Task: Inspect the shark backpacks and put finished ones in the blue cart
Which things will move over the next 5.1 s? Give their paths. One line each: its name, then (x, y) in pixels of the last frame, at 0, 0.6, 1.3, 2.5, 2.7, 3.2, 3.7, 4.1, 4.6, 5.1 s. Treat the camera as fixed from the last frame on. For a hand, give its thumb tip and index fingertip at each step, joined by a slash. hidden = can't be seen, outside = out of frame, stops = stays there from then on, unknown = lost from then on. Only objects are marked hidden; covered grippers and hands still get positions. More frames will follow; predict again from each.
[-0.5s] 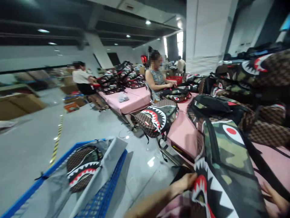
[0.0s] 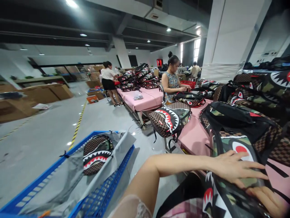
checkered camo shark backpack: (236, 179) outside (258, 201) outside outside outside (282, 170) outside outside outside
left hand: (249, 186)/(267, 176) (255, 193)/(276, 187) outside outside (289, 189)/(268, 191) outside/(277, 195) (240, 118)/(235, 120) outside outside outside

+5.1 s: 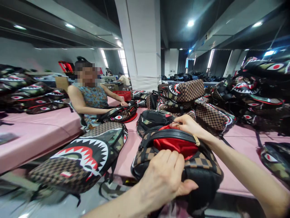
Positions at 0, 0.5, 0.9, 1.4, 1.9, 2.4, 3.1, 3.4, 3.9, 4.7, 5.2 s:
checkered camo shark backpack: (179, 163) (176, 170) (174, 162) (174, 162) (179, 164) (182, 165) (188, 169) (188, 169) (187, 169) (183, 172) (185, 164)
small thread snips: (212, 133) (216, 144) (218, 151) (199, 152) (224, 158) (202, 156) (230, 154) (228, 156) (212, 152) (218, 152) (205, 171)
left hand: (200, 185)/(181, 164) (186, 168)/(178, 165) (184, 124)/(177, 131) (150, 153)/(146, 156) (164, 152)/(162, 147) (181, 156)/(185, 149) (210, 149)/(211, 147) (200, 135)/(199, 140) (200, 137)/(199, 141) (190, 156)/(210, 154) (201, 123)/(196, 125)
right hand: (170, 126)/(175, 132) (176, 119)/(178, 125) (208, 151)/(208, 155) (191, 151)/(187, 147) (210, 150)/(208, 145) (207, 143)/(203, 146) (220, 149)/(217, 147) (223, 157)/(223, 148) (217, 159)/(216, 152) (220, 150)/(214, 146) (217, 162)/(211, 152)

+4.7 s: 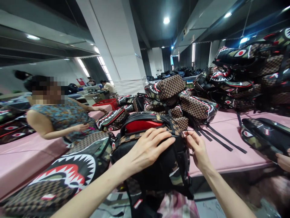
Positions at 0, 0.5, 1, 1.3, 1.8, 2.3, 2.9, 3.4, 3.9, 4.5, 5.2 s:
checkered camo shark backpack: (152, 162) (156, 156) (157, 155) (157, 152) (156, 152) (155, 151) stops
small thread snips: (187, 138) (169, 157) (189, 128) (176, 133) (193, 125) (183, 130) (176, 129) stops
left hand: (157, 147)/(173, 141) (168, 115)/(164, 118) (171, 110)/(166, 122) stops
right hand: (186, 136)/(184, 134) (181, 146)/(174, 139) (180, 128)/(177, 123) (180, 126)/(173, 126) (187, 127)/(188, 121) (183, 133)/(181, 125) (181, 130)/(180, 129) stops

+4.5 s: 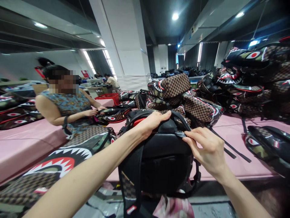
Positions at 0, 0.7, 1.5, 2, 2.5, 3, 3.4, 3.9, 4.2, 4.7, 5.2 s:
right hand: (186, 137)/(185, 136) (186, 135)/(185, 134) (189, 135)/(187, 134) (186, 134)/(185, 132) (189, 135)/(185, 133) (184, 130)/(183, 129) (184, 130)/(183, 129) (180, 129)/(178, 129) (184, 128)/(182, 127) (191, 135)/(189, 130) (188, 137)/(188, 132)

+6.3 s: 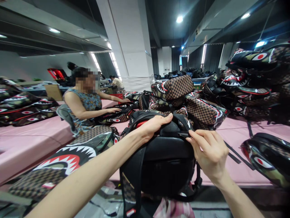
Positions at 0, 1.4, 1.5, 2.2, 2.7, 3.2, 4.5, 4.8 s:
checkered camo shark backpack: (159, 157) (151, 171) (152, 176) (152, 180) (151, 187) (151, 207) (155, 186) (156, 187)
small thread snips: (184, 136) (198, 149) (193, 145) (202, 154) (204, 171) (185, 140) (183, 192) (189, 203)
left hand: (176, 114)/(176, 127) (136, 171)/(136, 175) (135, 175)/(136, 180) (133, 177)/(136, 182) (129, 188)/(138, 185) (147, 144)/(153, 145) outside/(171, 213) outside
right hand: (192, 138)/(189, 133) (183, 148)/(186, 156) (183, 143)/(188, 155) (185, 155)/(188, 155) (185, 168)/(183, 162) (171, 144)/(174, 145) (174, 192)/(179, 199) (182, 203)/(184, 195)

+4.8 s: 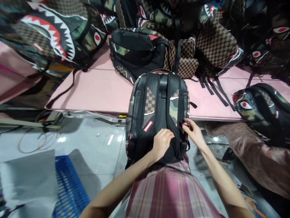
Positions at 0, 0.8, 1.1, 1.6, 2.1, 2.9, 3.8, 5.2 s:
checkered camo shark backpack: (158, 116) (158, 115) (157, 115) (158, 116) (159, 116) (158, 116) (159, 117) (152, 116)
small thread snips: (188, 126) (181, 133) (182, 132) (181, 132) (186, 127) (179, 129) (179, 123) (149, 122)
left hand: (174, 135)/(174, 137) (172, 133)/(173, 136) (173, 134)/(174, 132) (173, 135)/(174, 140) (177, 134)/(178, 131) (174, 131)/(174, 128) (172, 136)/(174, 134) (146, 127)/(146, 125)
right hand: (183, 126)/(183, 122) (184, 135)/(183, 132) (187, 135)/(187, 132) (184, 132)/(184, 130) (179, 130)/(184, 133) (178, 131)/(180, 129) (183, 124)/(182, 122) (154, 122)/(154, 121)

